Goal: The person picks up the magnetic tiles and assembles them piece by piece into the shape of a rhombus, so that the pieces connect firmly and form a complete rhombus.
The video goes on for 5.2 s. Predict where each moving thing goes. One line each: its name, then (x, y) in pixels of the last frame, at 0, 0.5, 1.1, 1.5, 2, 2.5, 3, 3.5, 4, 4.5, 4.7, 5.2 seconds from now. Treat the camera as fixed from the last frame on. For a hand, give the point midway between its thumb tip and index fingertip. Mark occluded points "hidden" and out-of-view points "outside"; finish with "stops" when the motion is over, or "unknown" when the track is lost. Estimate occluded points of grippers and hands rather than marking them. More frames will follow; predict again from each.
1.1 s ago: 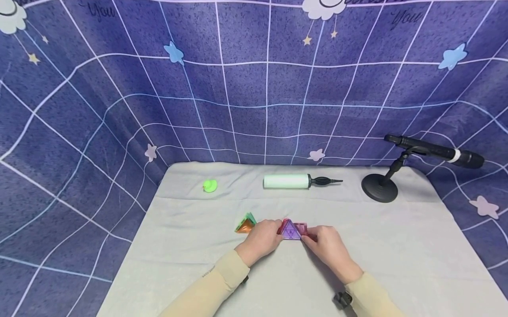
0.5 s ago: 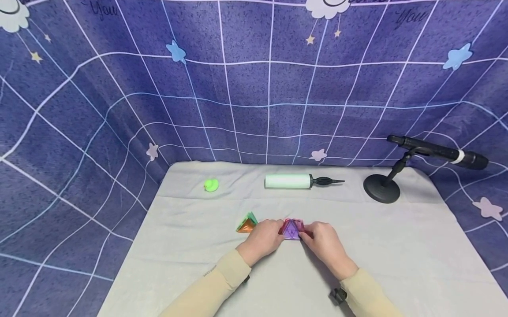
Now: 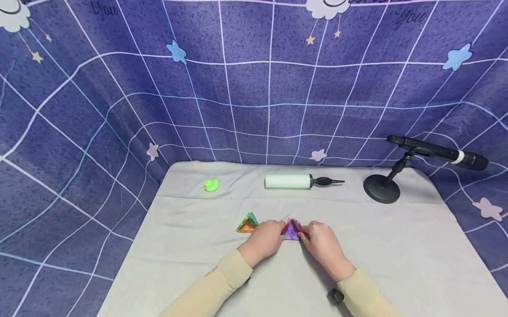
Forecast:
green and orange magnetic tile pyramid: (248, 224) (248, 224) (248, 224) (248, 224) (248, 224) (248, 224) (248, 225) (248, 226) (249, 227) (251, 228) (252, 229) (257, 230)
left hand: (278, 234) (279, 234) (280, 233) (273, 236) (245, 215) (235, 213) (240, 217) (240, 218) (239, 220) (242, 224) (245, 226) (250, 228)
right hand: (295, 233) (296, 235) (296, 236) (295, 232) (301, 225) (289, 220) (284, 223) (288, 224) (293, 229) (297, 233) stops

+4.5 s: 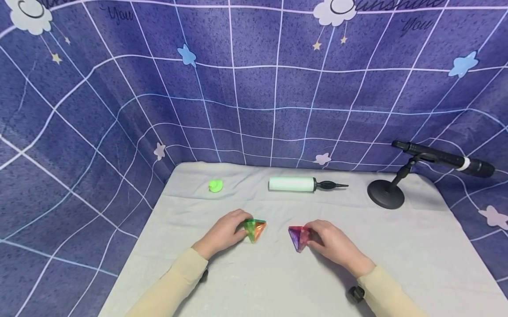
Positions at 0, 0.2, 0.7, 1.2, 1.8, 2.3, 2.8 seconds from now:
purple and pink magnetic tile pyramid: (298, 237) (299, 237) (297, 236) (293, 235) (290, 233) stops
green and orange magnetic tile pyramid: (255, 229) (256, 230) (260, 231) (267, 232) (272, 233) stops
left hand: (245, 225) (248, 227) (253, 229) (260, 231) (265, 232) stops
right hand: (300, 236) (300, 236) (296, 236) (290, 236) (286, 235) (285, 234) (283, 232)

